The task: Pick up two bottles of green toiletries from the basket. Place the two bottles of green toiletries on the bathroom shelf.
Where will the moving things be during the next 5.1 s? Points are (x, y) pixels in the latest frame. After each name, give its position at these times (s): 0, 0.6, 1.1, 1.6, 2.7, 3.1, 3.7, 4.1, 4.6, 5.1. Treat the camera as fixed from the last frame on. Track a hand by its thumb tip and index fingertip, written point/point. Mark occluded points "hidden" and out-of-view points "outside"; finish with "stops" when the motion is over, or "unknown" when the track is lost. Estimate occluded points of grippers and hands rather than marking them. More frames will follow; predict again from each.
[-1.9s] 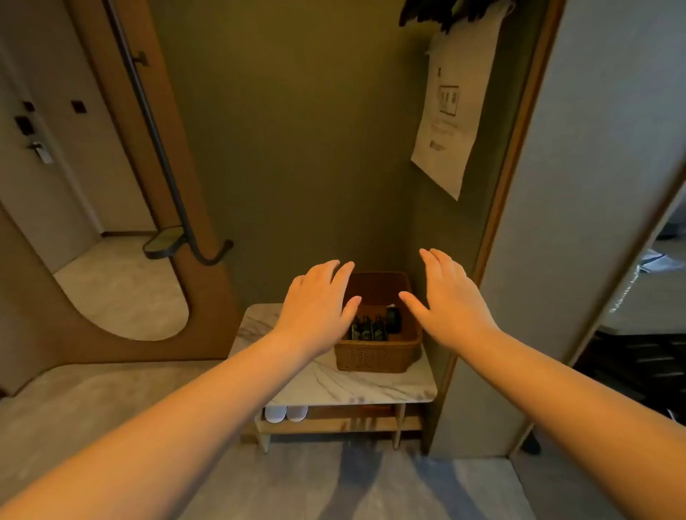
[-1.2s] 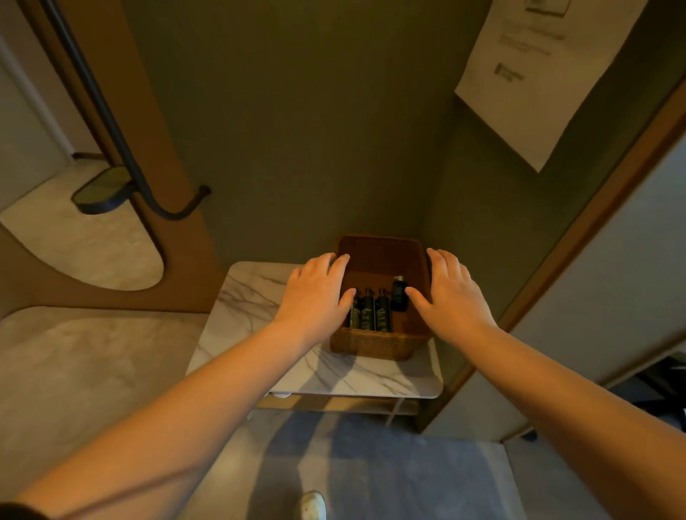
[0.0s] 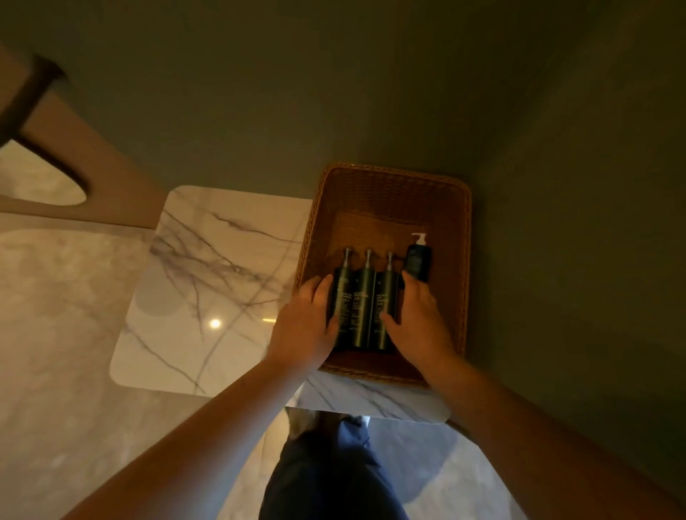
green shampoo pump bottle: (343, 301) (343, 301) (343, 301) (339, 289) (338, 290) (338, 265) (221, 218) hidden hidden hidden
green conditioner pump bottle: (364, 302) (364, 302) (364, 302) (360, 294) (361, 296) (373, 269) (327, 266) hidden hidden hidden
left hand: (337, 313)/(328, 272) (347, 308)/(340, 280) (348, 315)/(342, 279) (343, 306)/(332, 275) (352, 310)/(328, 273) (355, 297)/(323, 237) (275, 306)/(165, 119) unknown
right hand: (380, 308)/(404, 268) (361, 311)/(374, 283) (357, 307)/(365, 282) (351, 307)/(365, 279) (347, 303)/(360, 282) (360, 280)/(373, 248) (283, 257)/(368, 153) unknown

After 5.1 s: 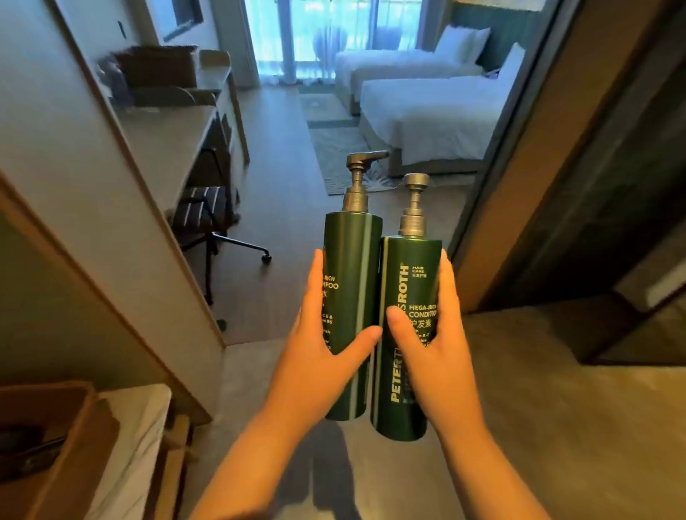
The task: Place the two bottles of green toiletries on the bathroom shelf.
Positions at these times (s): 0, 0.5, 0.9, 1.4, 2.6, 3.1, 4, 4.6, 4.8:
green shampoo pump bottle: (349, 298) outside outside outside outside outside outside outside outside
green conditioner pump bottle: (407, 318) outside outside outside outside outside outside outside outside
left hand: (383, 327)/(321, 246) outside outside outside outside outside outside outside outside
right hand: (390, 311)/(438, 250) outside outside outside outside outside outside outside outside

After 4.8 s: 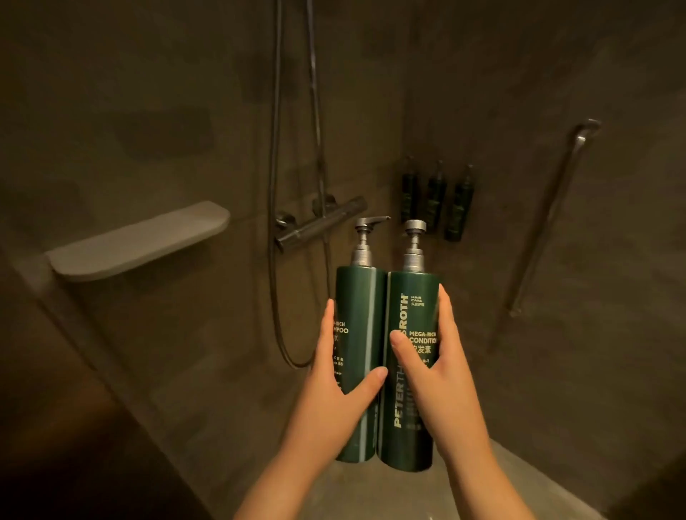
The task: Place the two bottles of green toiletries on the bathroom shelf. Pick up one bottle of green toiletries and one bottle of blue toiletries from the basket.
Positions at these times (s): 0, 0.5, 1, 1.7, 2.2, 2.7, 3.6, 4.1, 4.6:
green shampoo pump bottle: (360, 347) (297, 225) (159, 178) (91, 155) (78, 156) (64, 160) (26, 155) (28, 161) (28, 161)
green conditioner pump bottle: (411, 353) (330, 222) (203, 171) (139, 152) (130, 150) (125, 152) (82, 150) stops
left hand: (384, 368)/(327, 299) (314, 243)/(245, 207) (195, 197)/(87, 150) (132, 174)/(35, 135) (124, 179)/(30, 146) (122, 236)/(89, 197) (117, 233)/(69, 213) (161, 255)/(121, 229) (244, 410)/(202, 413)
right hand: (394, 332)/(440, 279) (314, 217)/(328, 164) (190, 173)/(199, 108) (126, 159)/(140, 100) (123, 165)/(139, 107) (164, 216)/(152, 177) (136, 221)/(107, 182) (178, 243)/(155, 211) (249, 353)/(213, 342)

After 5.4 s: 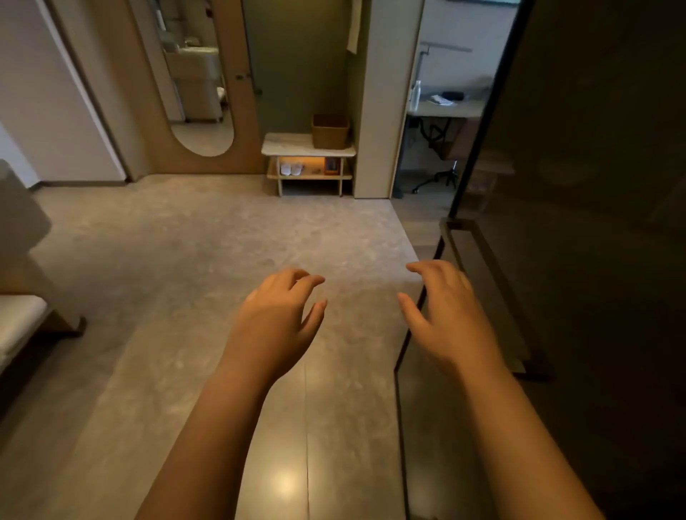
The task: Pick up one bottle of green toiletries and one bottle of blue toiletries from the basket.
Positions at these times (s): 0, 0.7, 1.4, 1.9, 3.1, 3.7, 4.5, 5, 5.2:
left hand: (321, 301)/(318, 279) (300, 189)/(296, 179) (313, 142)/(310, 137) (318, 115)/(316, 111) (334, 91)/(333, 90) (324, 86)/(323, 85) (330, 83)/(328, 81) (324, 93)/(323, 92) (324, 96)/(323, 95)
right hand: (399, 291)/(405, 259) (342, 188)/(348, 174) (339, 144)/(343, 136) (335, 115)/(340, 109) (351, 95)/(353, 90) (336, 86)/(339, 82) (339, 83)/(342, 81) (333, 93)/(336, 91) (330, 97)/(332, 95)

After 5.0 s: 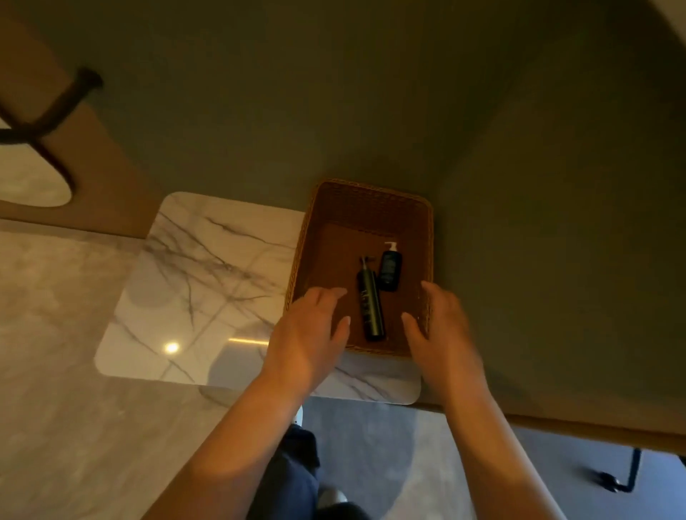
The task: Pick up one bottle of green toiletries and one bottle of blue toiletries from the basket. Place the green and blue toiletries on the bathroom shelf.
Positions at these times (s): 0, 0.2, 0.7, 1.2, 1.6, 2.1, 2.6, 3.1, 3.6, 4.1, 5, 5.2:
green pump bottle with side clip: (370, 301) (370, 301) (370, 301) (370, 301) (373, 296) (356, 289) (349, 288) (346, 284) (346, 233) (336, 219) (212, 295) (277, 455)
blue bottle with white pump: (389, 268) (389, 268) (389, 268) (389, 268) (391, 262) (387, 265) (384, 269) (383, 281) (403, 232) (402, 209) (364, 365) outside
left hand: (349, 310)/(345, 278) (352, 279)/(350, 252) (352, 278)/(346, 259) (371, 292)/(362, 277) (383, 300)/(363, 275) (365, 294)/(346, 271) (357, 296)/(337, 272) (355, 289)/(336, 261) (357, 247)/(342, 194) (358, 233)/(315, 159) (243, 329)/(221, 199) (303, 493)/(304, 353)
right hand: (405, 308)/(423, 274) (385, 275)/(401, 247) (380, 266)/(389, 246) (383, 269)/(390, 253) (385, 269)/(392, 251) (381, 273)/(384, 255) (374, 279)/(394, 261) (373, 289)/(391, 267) (390, 248)/(418, 210) (388, 237)/(427, 172) (301, 409)/(447, 352) outside

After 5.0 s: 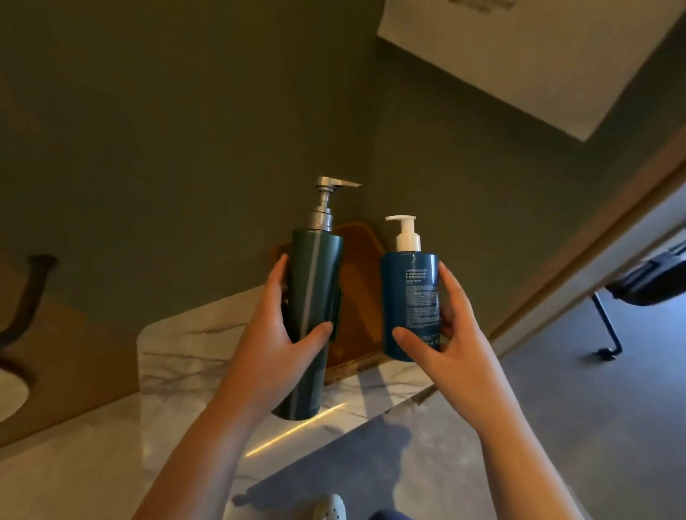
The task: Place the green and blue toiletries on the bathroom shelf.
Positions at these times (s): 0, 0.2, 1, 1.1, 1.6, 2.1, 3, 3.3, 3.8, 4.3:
green pump bottle with side clip: (310, 307) (406, 342) hidden hidden hidden hidden hidden hidden hidden hidden
blue bottle with white pump: (411, 298) (530, 351) hidden hidden hidden hidden hidden hidden hidden hidden
left hand: (334, 321)/(288, 251) (426, 368)/(394, 274) unknown
right hand: (396, 332)/(445, 259) (506, 392)/(585, 310) unknown

